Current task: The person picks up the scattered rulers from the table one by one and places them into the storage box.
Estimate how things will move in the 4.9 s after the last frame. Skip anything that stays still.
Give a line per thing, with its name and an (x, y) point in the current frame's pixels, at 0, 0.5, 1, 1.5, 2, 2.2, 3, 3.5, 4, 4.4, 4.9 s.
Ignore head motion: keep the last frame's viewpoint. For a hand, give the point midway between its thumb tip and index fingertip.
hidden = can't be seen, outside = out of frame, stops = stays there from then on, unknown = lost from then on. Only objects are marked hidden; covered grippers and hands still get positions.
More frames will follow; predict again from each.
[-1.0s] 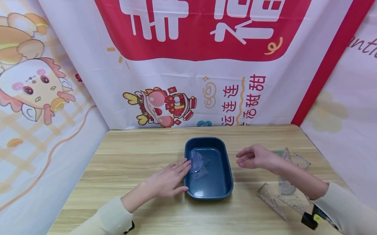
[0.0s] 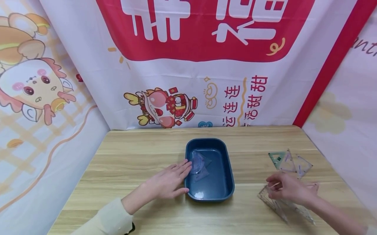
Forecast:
long clear triangle ruler: (270, 200) (269, 199) (267, 199) (266, 199) (264, 191) (265, 183) (254, 174) (245, 165) (234, 161) (224, 157) (214, 155)
right hand: (264, 188) (262, 194) (258, 194) (257, 194) (257, 181) (258, 173) (249, 167) (239, 159) (230, 152) (221, 149) (210, 148)

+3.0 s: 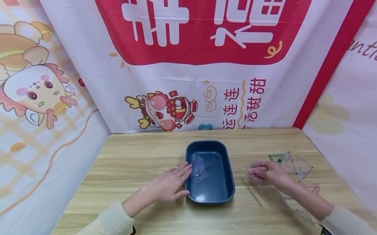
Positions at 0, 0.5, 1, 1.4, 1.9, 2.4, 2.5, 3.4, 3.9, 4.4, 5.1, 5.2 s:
long clear triangle ruler: (254, 176) (245, 167) (234, 163) (224, 159) (215, 157) (206, 157) (205, 158) (200, 165) stops
right hand: (249, 169) (240, 161) (230, 154) (221, 151) (210, 150) (201, 150) (200, 150) (201, 150) (207, 146) (218, 147) (237, 146) (241, 145)

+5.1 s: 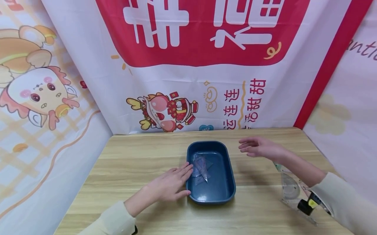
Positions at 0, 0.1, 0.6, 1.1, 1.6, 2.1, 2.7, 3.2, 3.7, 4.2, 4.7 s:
green triangle ruler: (277, 166) (277, 166) (277, 166) (277, 166) (276, 159) (275, 158) (270, 159) (263, 159) (262, 156) (262, 153) (258, 149)
right hand: (238, 146) (242, 145) (256, 145) (268, 153) (274, 162) (272, 162) (265, 162) (262, 160) (262, 158) (261, 156) (255, 149)

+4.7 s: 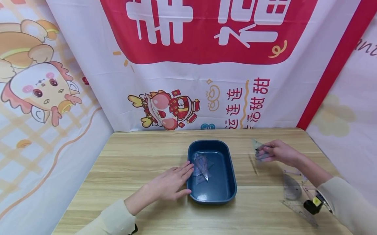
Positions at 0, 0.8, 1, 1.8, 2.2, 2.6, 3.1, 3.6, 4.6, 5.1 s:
green triangle ruler: (260, 149) (242, 147) (237, 148) (215, 152) (211, 156) (213, 163) stops
long purple triangle ruler: (293, 164) (293, 164) (293, 164) (293, 164) (293, 164) (293, 164) (293, 164) (293, 164) (288, 166) (286, 161)
right hand: (257, 149) (241, 147) (235, 148) (215, 150) (211, 153) (219, 148) (243, 149) (271, 152) (286, 163) (284, 163)

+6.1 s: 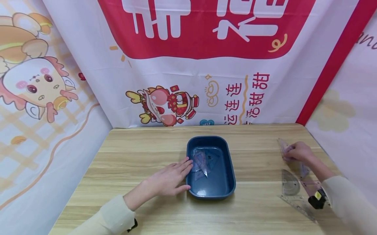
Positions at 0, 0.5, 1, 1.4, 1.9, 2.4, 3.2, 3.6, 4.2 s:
long purple triangle ruler: (285, 151) (278, 149) (258, 148) (247, 148) (230, 151) (222, 153) (215, 156) (212, 160) (212, 163)
right hand: (282, 155) (272, 150) (255, 146) (243, 146) (228, 148) (220, 151) (214, 153) (213, 154) (221, 148)

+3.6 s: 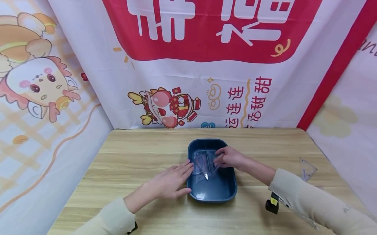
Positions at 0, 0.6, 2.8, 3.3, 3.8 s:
right hand: (214, 157) (221, 151) (297, 157) unknown

